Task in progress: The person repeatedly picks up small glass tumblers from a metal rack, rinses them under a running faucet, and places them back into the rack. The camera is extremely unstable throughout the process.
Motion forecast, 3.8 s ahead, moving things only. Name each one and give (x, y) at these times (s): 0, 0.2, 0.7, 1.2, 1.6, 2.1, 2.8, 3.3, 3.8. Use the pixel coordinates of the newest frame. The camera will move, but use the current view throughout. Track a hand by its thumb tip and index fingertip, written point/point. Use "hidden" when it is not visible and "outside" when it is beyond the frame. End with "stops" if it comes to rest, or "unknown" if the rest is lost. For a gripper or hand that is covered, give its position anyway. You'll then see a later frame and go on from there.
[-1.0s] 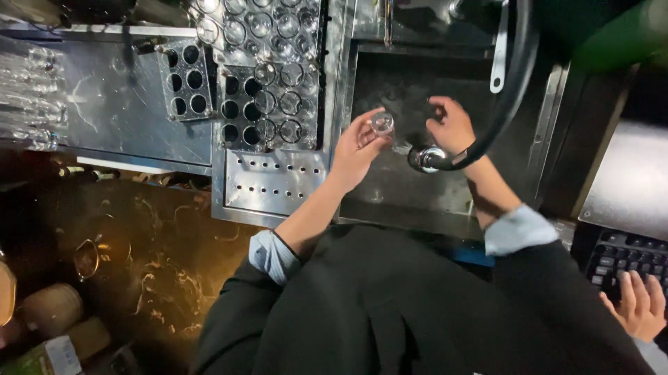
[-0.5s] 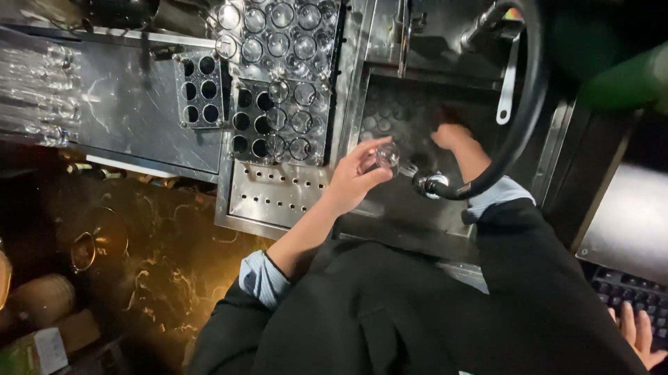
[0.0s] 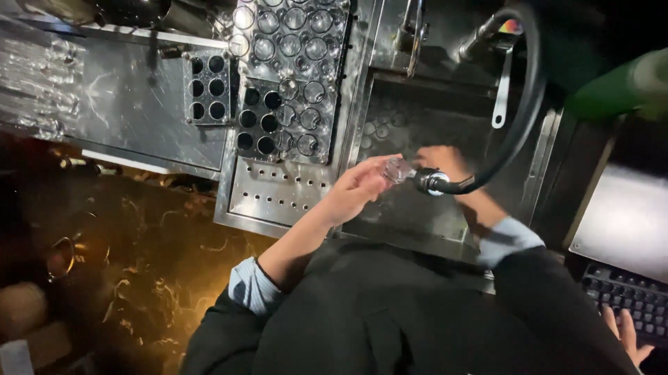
small clear shot glass: (396, 171) (339, 139) (237, 101) (240, 86) stops
left hand: (383, 179)/(395, 161) (325, 150)/(338, 125) (241, 113)/(229, 101) (246, 92)/(238, 77) (403, 187)/(406, 166) (385, 175)/(393, 189) (384, 176)/(382, 186) (376, 170)/(384, 188) (378, 175)/(386, 174)
right hand: (420, 162)/(423, 159) (403, 189)/(409, 184) (407, 189)/(409, 186) (409, 188)/(412, 187) (410, 190)/(415, 189) (412, 180)/(406, 185) (403, 188)/(401, 187) (401, 189)/(402, 187) (404, 186)/(406, 183)

